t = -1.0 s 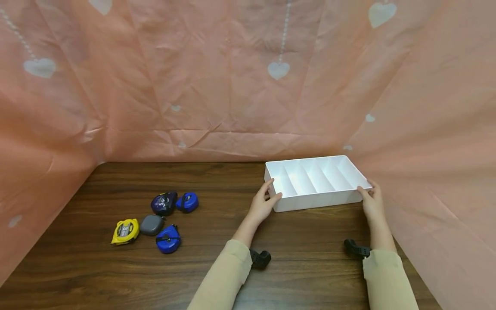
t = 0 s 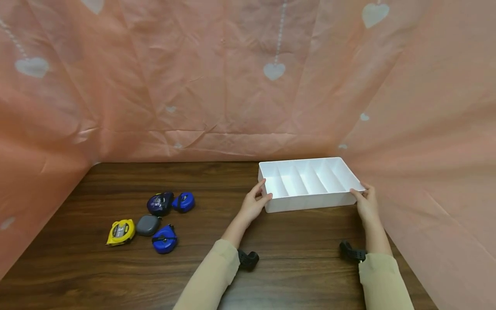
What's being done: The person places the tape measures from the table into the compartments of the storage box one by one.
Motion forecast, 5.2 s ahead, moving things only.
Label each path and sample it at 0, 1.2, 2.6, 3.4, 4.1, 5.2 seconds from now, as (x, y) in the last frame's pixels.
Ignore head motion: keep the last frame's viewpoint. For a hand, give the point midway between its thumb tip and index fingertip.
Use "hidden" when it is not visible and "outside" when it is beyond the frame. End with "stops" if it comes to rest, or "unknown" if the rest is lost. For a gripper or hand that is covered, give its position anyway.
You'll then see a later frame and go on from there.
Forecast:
white storage box with compartments: (312, 183) (304, 189) (291, 195) (281, 199) (272, 202) (257, 207)
left hand: (273, 186) (264, 192) (248, 199) (236, 203) (226, 206) (211, 212)
right hand: (362, 184) (357, 190) (345, 197) (335, 200) (326, 203) (314, 208)

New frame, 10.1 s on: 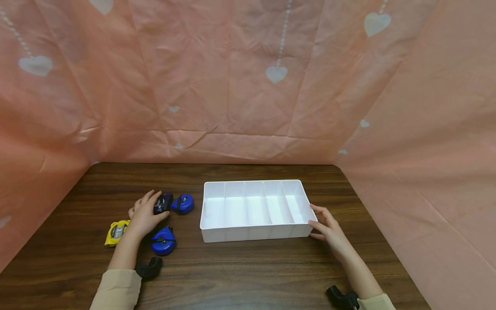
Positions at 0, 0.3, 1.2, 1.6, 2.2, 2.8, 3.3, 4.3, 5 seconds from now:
black tape measure: (160, 204) (161, 203) (161, 203) (162, 201) (162, 198) (162, 197) (165, 193) (170, 192) (181, 195)
left hand: (169, 202) (169, 202) (169, 202) (170, 200) (170, 197) (171, 197) (174, 193) (179, 192) (191, 195)

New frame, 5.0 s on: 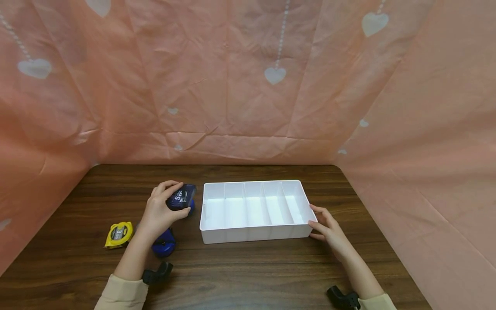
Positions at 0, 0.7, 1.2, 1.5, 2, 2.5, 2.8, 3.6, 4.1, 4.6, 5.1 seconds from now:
black tape measure: (181, 197) (192, 201) (200, 204) (205, 207) (208, 209) (210, 210) (210, 210) (211, 210) (210, 209) (211, 210) (213, 222)
left hand: (191, 197) (202, 201) (210, 205) (214, 208) (217, 210) (220, 211) (221, 212) (222, 213) (221, 213) (224, 215) (224, 218)

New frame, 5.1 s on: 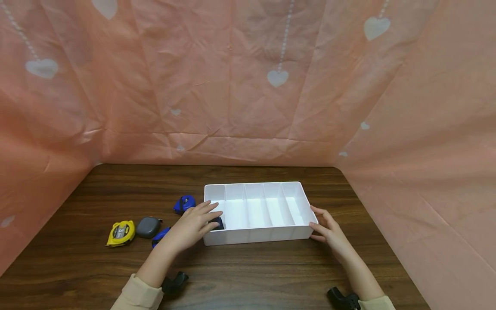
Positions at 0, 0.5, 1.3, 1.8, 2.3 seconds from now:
left hand: (225, 219) (224, 218) (218, 210) (204, 198) unknown

